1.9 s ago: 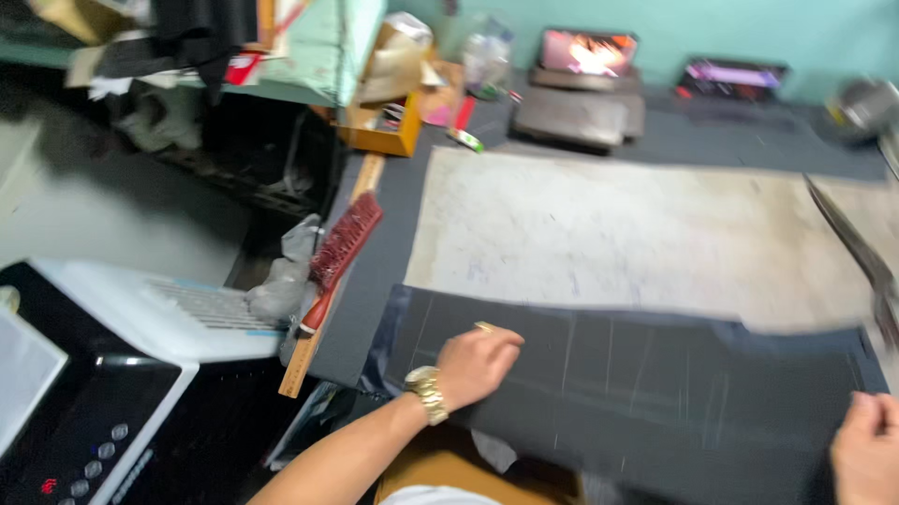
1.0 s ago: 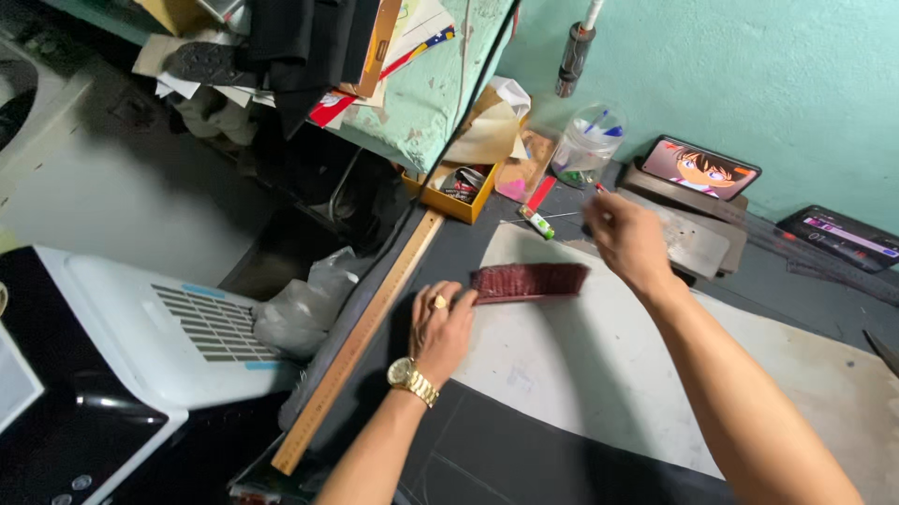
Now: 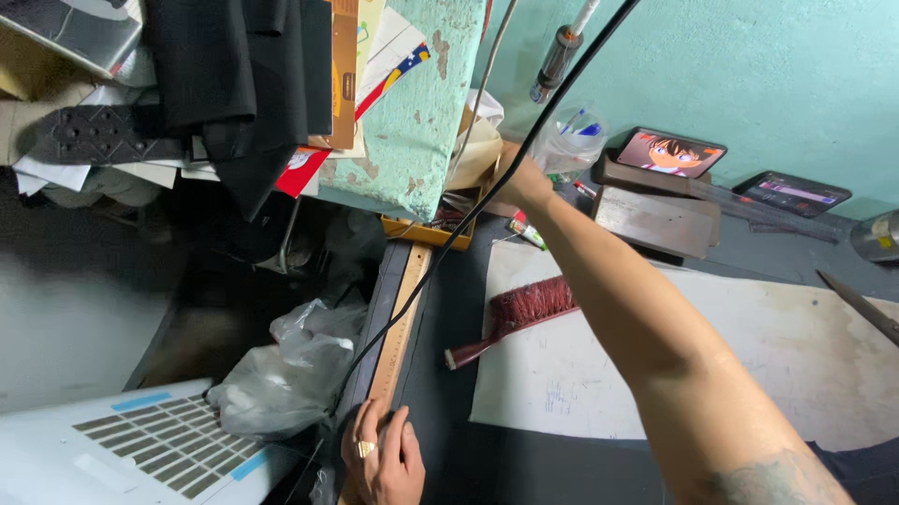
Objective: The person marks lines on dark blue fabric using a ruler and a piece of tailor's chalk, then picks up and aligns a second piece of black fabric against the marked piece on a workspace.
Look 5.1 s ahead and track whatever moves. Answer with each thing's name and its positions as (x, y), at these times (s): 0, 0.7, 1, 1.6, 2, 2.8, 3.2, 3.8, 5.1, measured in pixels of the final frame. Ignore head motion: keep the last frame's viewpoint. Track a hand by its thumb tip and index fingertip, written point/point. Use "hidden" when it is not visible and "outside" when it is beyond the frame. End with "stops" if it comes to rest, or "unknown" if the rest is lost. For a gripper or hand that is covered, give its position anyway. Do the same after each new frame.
wooden ruler: (392, 365) (400, 400) outside outside outside outside outside outside (601, 455)
pink tailor's chalk: hidden (671, 292) (729, 433) (672, 461) (653, 459) (584, 461) (482, 483) (471, 486) (769, 480)
left hand: (402, 422)/(405, 410) (397, 456)/(390, 448) outside outside outside outside outside outside (416, 432)/(414, 435)
right hand: (520, 172)/(522, 149) (664, 287)/(664, 297) (716, 431)/(706, 425) (671, 464)/(656, 452) (653, 464)/(644, 456) (585, 460)/(577, 456) (483, 494)/(487, 485) (481, 498)/(479, 487) (776, 483)/(775, 489)

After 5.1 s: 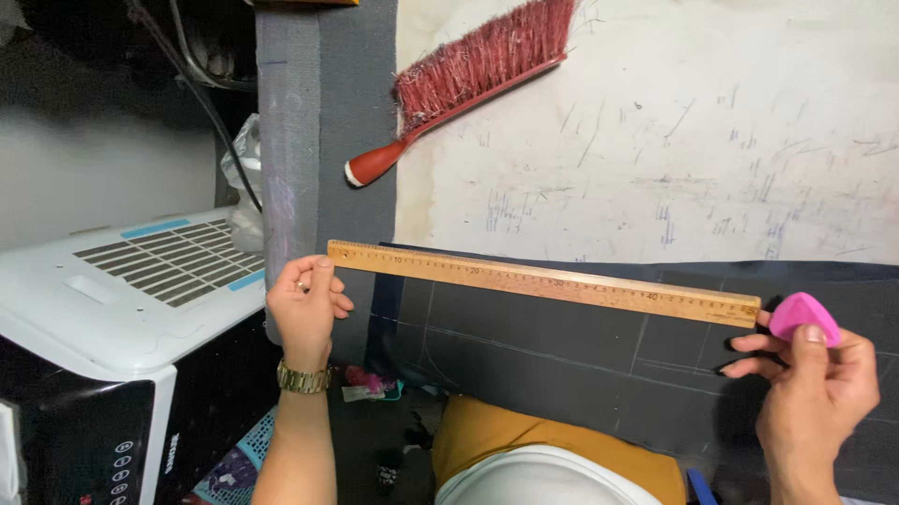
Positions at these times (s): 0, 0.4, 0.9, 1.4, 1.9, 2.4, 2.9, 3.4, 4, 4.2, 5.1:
wooden ruler: (542, 283) (545, 283) (536, 283) (544, 284) (543, 281) (541, 283) (524, 275) (517, 270) (525, 271) (531, 273) (520, 297)
pink tailor's chalk: (804, 318) (805, 321) (808, 324) (803, 320) (803, 318) (840, 328) (424, 244) (364, 232) (532, 255) (624, 272) (840, 340)
left hand: (325, 259)/(331, 262) (327, 259)/(333, 263) (329, 262)/(328, 265) (324, 263)/(328, 265) (324, 260)/(329, 263) (360, 279)/(359, 274) (473, 305)/(475, 270) (470, 309)/(473, 273) (489, 305)/(489, 275) (493, 305)/(496, 278) (309, 252)/(301, 255)
right hand: (813, 323)/(810, 330) (813, 327)/(809, 331) (818, 331)/(814, 336) (811, 323)/(809, 329) (809, 326)/(805, 326) (848, 334)/(807, 326) (427, 251)/(417, 242) (368, 240)/(362, 233) (539, 268)/(552, 269) (632, 283)/(649, 289) (847, 343)/(819, 323)

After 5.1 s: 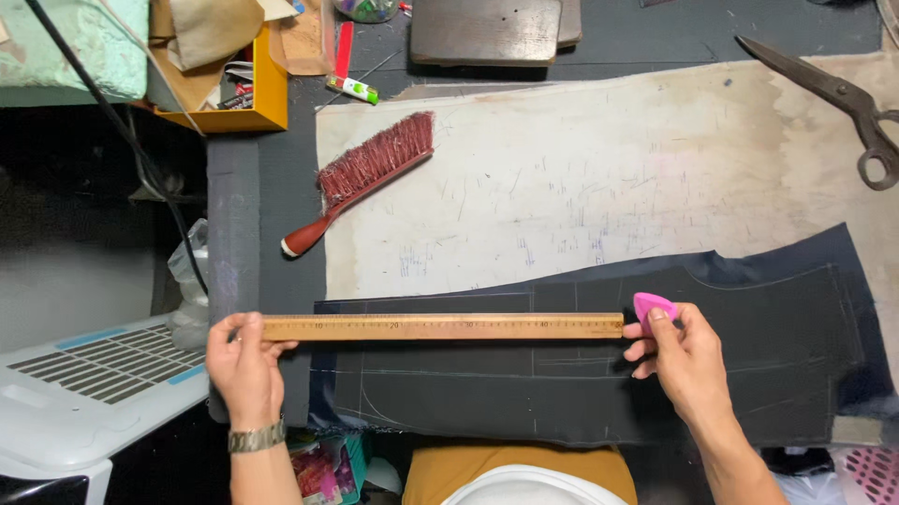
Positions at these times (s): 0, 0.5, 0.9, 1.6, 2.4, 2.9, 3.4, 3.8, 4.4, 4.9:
wooden ruler: (438, 327) (556, 362) (612, 350) (604, 304) (608, 302) (607, 303) (604, 304) (606, 303) (595, 305) (583, 306)
pink tailor's chalk: (653, 310) (770, 331) (799, 296) (760, 225) (727, 238) (700, 252) (736, 244) (695, 255) (678, 259) (667, 261)
left hand: (256, 317)/(249, 321) (398, 339)/(405, 354) (637, 352)/(633, 361) (601, 301)/(591, 313) (611, 298)/(601, 310) (611, 298)/(602, 311) (609, 299)/(601, 314) (610, 298)/(602, 311) (600, 297)/(594, 313) (587, 299)/(581, 314)
right hand: (655, 310)/(641, 303) (774, 340)/(769, 333) (807, 310)/(796, 301) (768, 230)/(754, 228) (740, 244)/(721, 239) (716, 257)/(701, 254) (755, 250)/(740, 243) (712, 258)/(698, 257) (693, 265)/(687, 259) (680, 268)/(670, 260)

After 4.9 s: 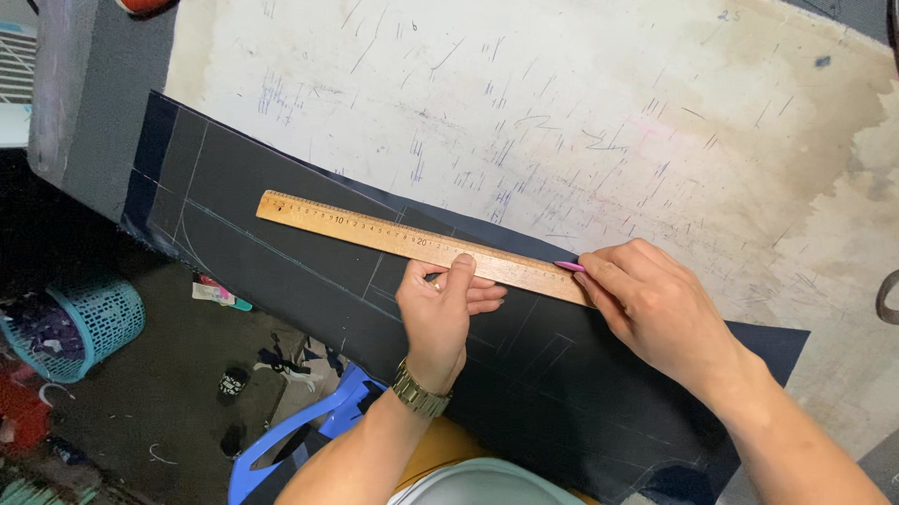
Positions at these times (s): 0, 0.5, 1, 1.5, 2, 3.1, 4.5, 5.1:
wooden ruler: (472, 261) (455, 251) (449, 246) (427, 234) (422, 232) (394, 218) (538, 297) (539, 295)
pink tailor's chalk: (569, 265) (551, 259) (525, 251) (515, 245) (472, 229) (436, 212) (585, 316) (583, 292)
left hand: (466, 256)/(454, 269) (455, 247)/(443, 256) (452, 245)/(442, 252) (431, 232)/(424, 240) (430, 230)/(423, 240) (410, 219)/(403, 227) (501, 336)/(511, 310) (502, 334)/(512, 307)
right hand: (576, 280)/(575, 266) (568, 277)/(554, 254) (539, 267)/(527, 249) (530, 263)/(520, 246) (481, 246)/(477, 229) (445, 225)/(444, 214) (585, 326)/(602, 311) (579, 299)/(601, 286)

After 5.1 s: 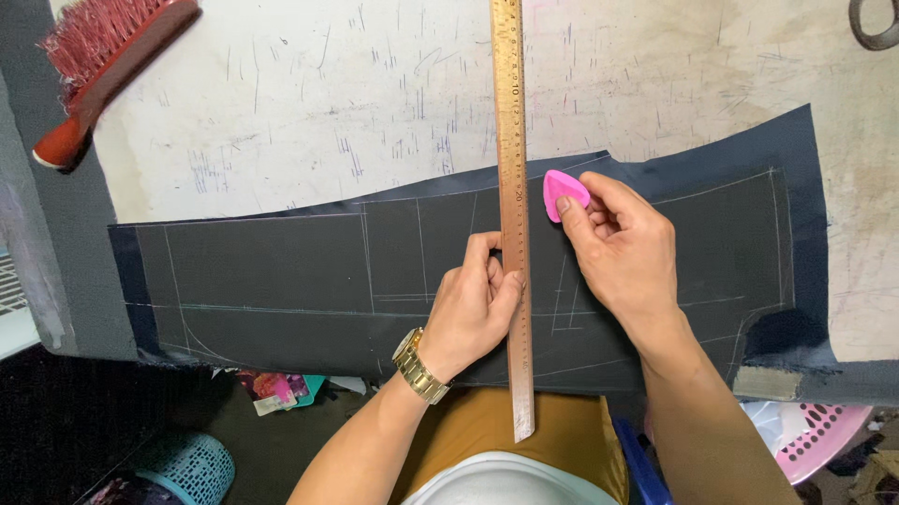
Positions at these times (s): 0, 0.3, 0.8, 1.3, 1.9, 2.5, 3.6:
wooden ruler: (514, 210) (512, 212) (452, 209) (450, 227) (450, 223) (450, 225) (343, 95)
pink tailor's chalk: (563, 194) (546, 162) (585, 220) (520, 219) (504, 193) (488, 193) (862, 290)
left hand: (512, 276)/(508, 247) (511, 276)/(506, 249) (451, 287)/(450, 255) (440, 291)/(444, 264) (440, 287)/(443, 261) (444, 289)/(443, 264) (417, 257)/(428, 228)
right hand: (563, 202)/(577, 179) (548, 165)/(556, 146) (587, 229)/(608, 206) (518, 225)/(536, 207) (503, 198)/(517, 182) (486, 201)/(491, 193) (863, 290)/(837, 290)

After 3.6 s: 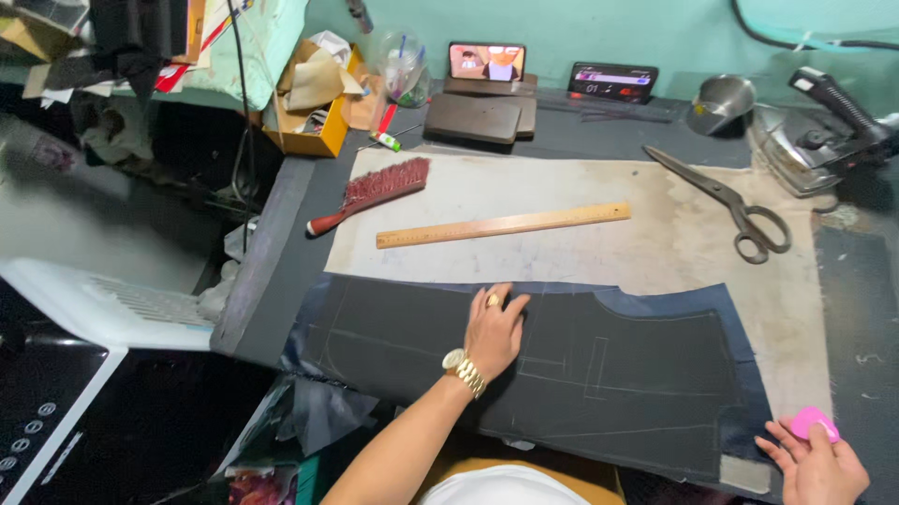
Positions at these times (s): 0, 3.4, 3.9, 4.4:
pink tailor's chalk: (812, 425) hidden hidden outside
clear plastic ruler: (264, 252) (289, 245) (305, 226) (329, 198)
left hand: (516, 315)/(527, 298) (278, 290)/(276, 285) unknown
right hand: (812, 424)/(797, 426) (323, 182)/(328, 163) (237, 290)/(216, 269) (402, 304)/(402, 317)

